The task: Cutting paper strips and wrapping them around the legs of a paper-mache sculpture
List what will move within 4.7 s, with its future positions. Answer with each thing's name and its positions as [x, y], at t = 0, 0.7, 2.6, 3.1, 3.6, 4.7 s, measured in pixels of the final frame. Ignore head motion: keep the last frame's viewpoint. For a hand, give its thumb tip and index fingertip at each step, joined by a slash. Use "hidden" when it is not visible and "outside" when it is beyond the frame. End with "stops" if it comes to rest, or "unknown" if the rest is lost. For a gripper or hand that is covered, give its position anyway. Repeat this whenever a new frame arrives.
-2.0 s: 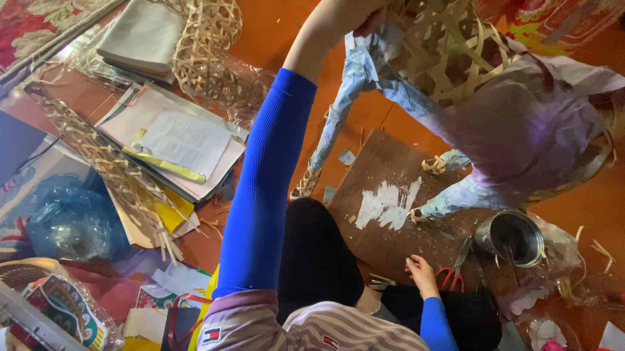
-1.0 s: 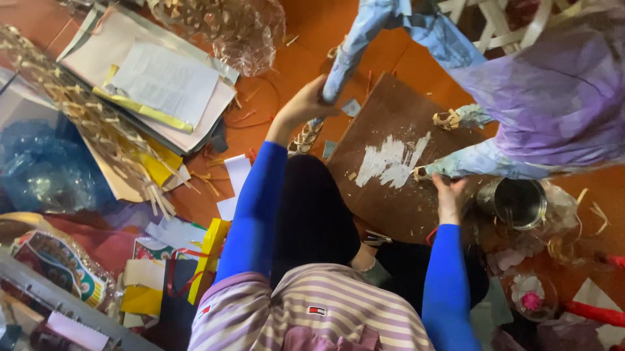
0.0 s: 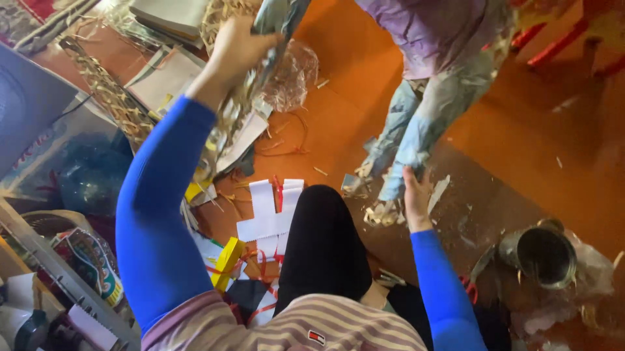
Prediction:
paper-covered bamboo animal sculpture: [430, 49] [314, 111] stops
folded stack of white and red paper: [181, 93] [181, 93] [137, 108] [316, 168] [460, 215] [406, 187]
left hand: [282, 37]/[273, 32] [275, 197]/[271, 191] [104, 74]/[97, 70] unknown
right hand: [407, 166]/[418, 155] [348, 122]/[339, 124] [312, 218]/[302, 212] [337, 240]/[330, 229] [426, 251]/[441, 239] [422, 273]/[407, 261]

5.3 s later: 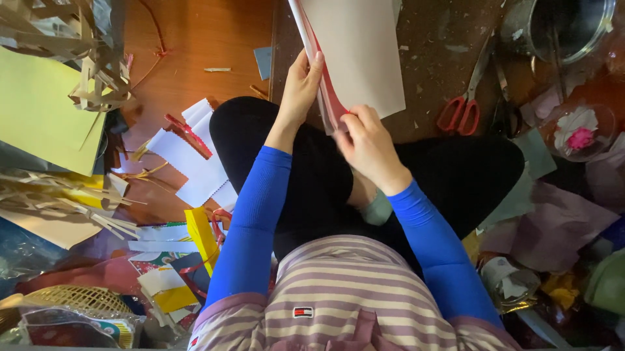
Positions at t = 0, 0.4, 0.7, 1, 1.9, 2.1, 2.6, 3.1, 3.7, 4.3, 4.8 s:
folded stack of white and red paper: [353, 49] [357, 49] [354, 48] [353, 47] [350, 34] [349, 18] [361, 11] [389, 1] [419, 12] [444, 40] [389, 35]
folded white paper sheets: hidden hidden hidden hidden hidden hidden hidden hidden [358, 9] [446, 63] [586, 229]
left hand: [320, 52]/[329, 48] [320, 52]/[330, 54] [316, 52]/[329, 56] [314, 50]/[319, 69] [313, 51]/[322, 55] [318, 57]/[322, 56] [287, 72]/[271, 48] [303, 102]/[283, 62] [312, 142]/[297, 101] [301, 112]/[310, 87] [271, 127]/[286, 93]
right hand: [345, 128]/[344, 121] [347, 123]/[360, 126] [347, 121]/[336, 112] [341, 123]/[352, 124] [339, 126]/[350, 121] [338, 122]/[356, 122] [457, 80]/[470, 72] [373, 89]/[385, 73] [398, 92]/[389, 80] [469, 137]/[453, 127] [565, 340]/[574, 334]

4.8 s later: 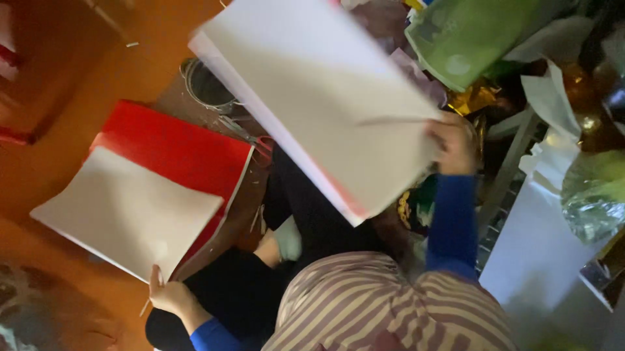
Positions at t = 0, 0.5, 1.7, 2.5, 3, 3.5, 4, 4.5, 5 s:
folded stack of white and red paper: [156, 185] [147, 199] [145, 178] [149, 193] [101, 145] [116, 163] [100, 228] [163, 209] [126, 220]
folded white paper sheets: [317, 102] [449, 38] hidden hidden hidden hidden hidden hidden hidden
left hand: [168, 287]/[154, 265] [171, 277]/[153, 275] [153, 254]/[127, 248] [159, 227]/[139, 222] [133, 237]/[112, 222] [127, 235]/[128, 235] [99, 301]/[84, 303] [135, 276]/[125, 276] [96, 304]/[89, 306]
right hand: [427, 133]/[423, 124] [462, 71]/[459, 63] [193, 127]/[191, 115] [180, 224]/[177, 221] [168, 165]/[155, 150] [167, 175]/[158, 153] [128, 225]/[139, 214] [181, 220]/[192, 218] [162, 171]/[169, 164]

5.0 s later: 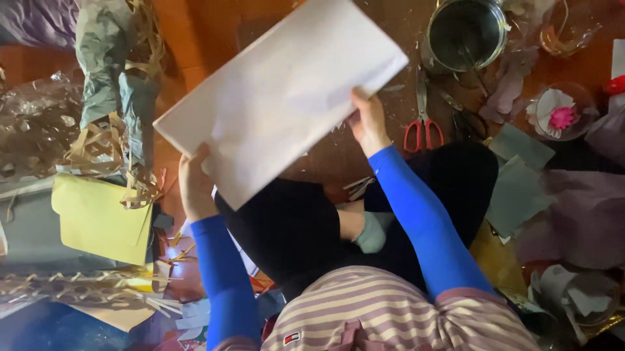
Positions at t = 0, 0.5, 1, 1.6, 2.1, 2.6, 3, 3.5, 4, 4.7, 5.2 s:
folded stack of white and red paper: [283, 98] [292, 75] [284, 73] [283, 82] [280, 71] [278, 71] [279, 70] [287, 74] [299, 81] [301, 87] [299, 89]
black-handled pinking shears: [462, 115] [462, 115] [463, 114] [337, 166] [251, 166] [239, 149] [238, 154] [228, 147] [227, 144] [219, 129] [221, 113]
left hand: [208, 141]/[200, 135] [252, 134]/[236, 129] [246, 128]/[222, 117] [240, 133]/[217, 122] [234, 129]/[217, 114] [232, 128]/[218, 112] [233, 131]/[218, 111] [237, 131]/[221, 111] [247, 130]/[221, 114] [244, 133]/[217, 111] [244, 130]/[220, 109]
right hand: [349, 86]/[355, 81] [347, 58]/[348, 63] [467, 130]/[480, 109] [351, 161]/[352, 152] [273, 178]/[285, 180] [260, 162]/[267, 163] [258, 171]/[263, 169] [250, 160]/[257, 162] [245, 156]/[256, 152] [236, 137]/[249, 120] [235, 121]/[247, 100]

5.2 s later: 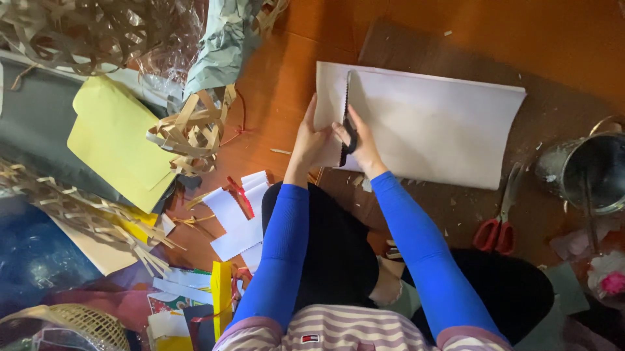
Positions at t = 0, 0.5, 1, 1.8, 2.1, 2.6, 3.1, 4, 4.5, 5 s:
folded stack of white and red paper: [415, 125] [428, 130] [428, 130] [428, 135] [426, 132] [409, 143] [410, 143] [407, 152] [414, 153] [424, 156]
black-handled pinking shears: [347, 125] [349, 112] [385, 223] [370, 201] [367, 199] [360, 199] [358, 185] [356, 158] [357, 142] [366, 163]
white zigzag-edged paper strip: hidden [311, 102] [260, 123] stops
white zigzag-edged paper strip: hidden hidden hidden hidden hidden hidden hidden hidden [340, 136] [294, 116]
left hand: [333, 131]/[320, 95] [313, 118]/[298, 85] [333, 135]/[330, 130] [364, 165]/[346, 142] [362, 163]/[346, 142] [349, 148]/[335, 115] [347, 148]/[333, 112] [338, 131]/[330, 106] [337, 132]/[331, 104] [291, 112]/[277, 91]
right hand: [334, 121]/[352, 101] [335, 120]/[349, 93] [378, 228]/[382, 205] [359, 203]/[369, 187] [348, 201]/[365, 180] [349, 211]/[356, 188] [344, 189]/[355, 168] [338, 160]/[356, 141] [342, 141]/[360, 121] [355, 169]/[370, 141]

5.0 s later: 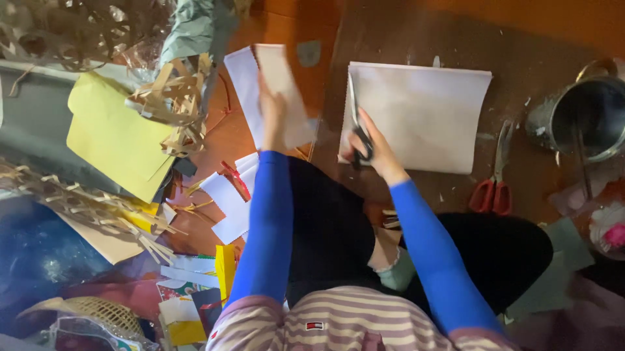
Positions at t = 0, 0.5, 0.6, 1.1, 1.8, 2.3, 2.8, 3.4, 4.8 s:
folded stack of white and red paper: [415, 118] [415, 118] [416, 120] [420, 126] [407, 102] [409, 107] [412, 114] [410, 131] [434, 139]
black-handled pinking shears: [357, 129] [401, 179] [401, 178] [400, 181] [383, 190] [372, 175] [373, 164] [373, 162] [393, 120]
white zigzag-edged paper strip: [283, 93] [258, 106] stops
left hand: [280, 90]/[264, 70] [338, 127]/[331, 122] [344, 135]/[341, 134] [361, 136]/[344, 123] [353, 123]/[335, 95] [353, 128]/[336, 98] [355, 134]/[341, 100] [359, 136]/[346, 99] [371, 141]/[359, 104]
right hand: [346, 135]/[359, 107] [381, 189]/[402, 169] [379, 189]/[401, 168] [381, 189]/[400, 169] [378, 201]/[377, 171] [361, 185]/[372, 159] [363, 169]/[373, 149] [354, 158]/[368, 140] [380, 117]/[396, 102]

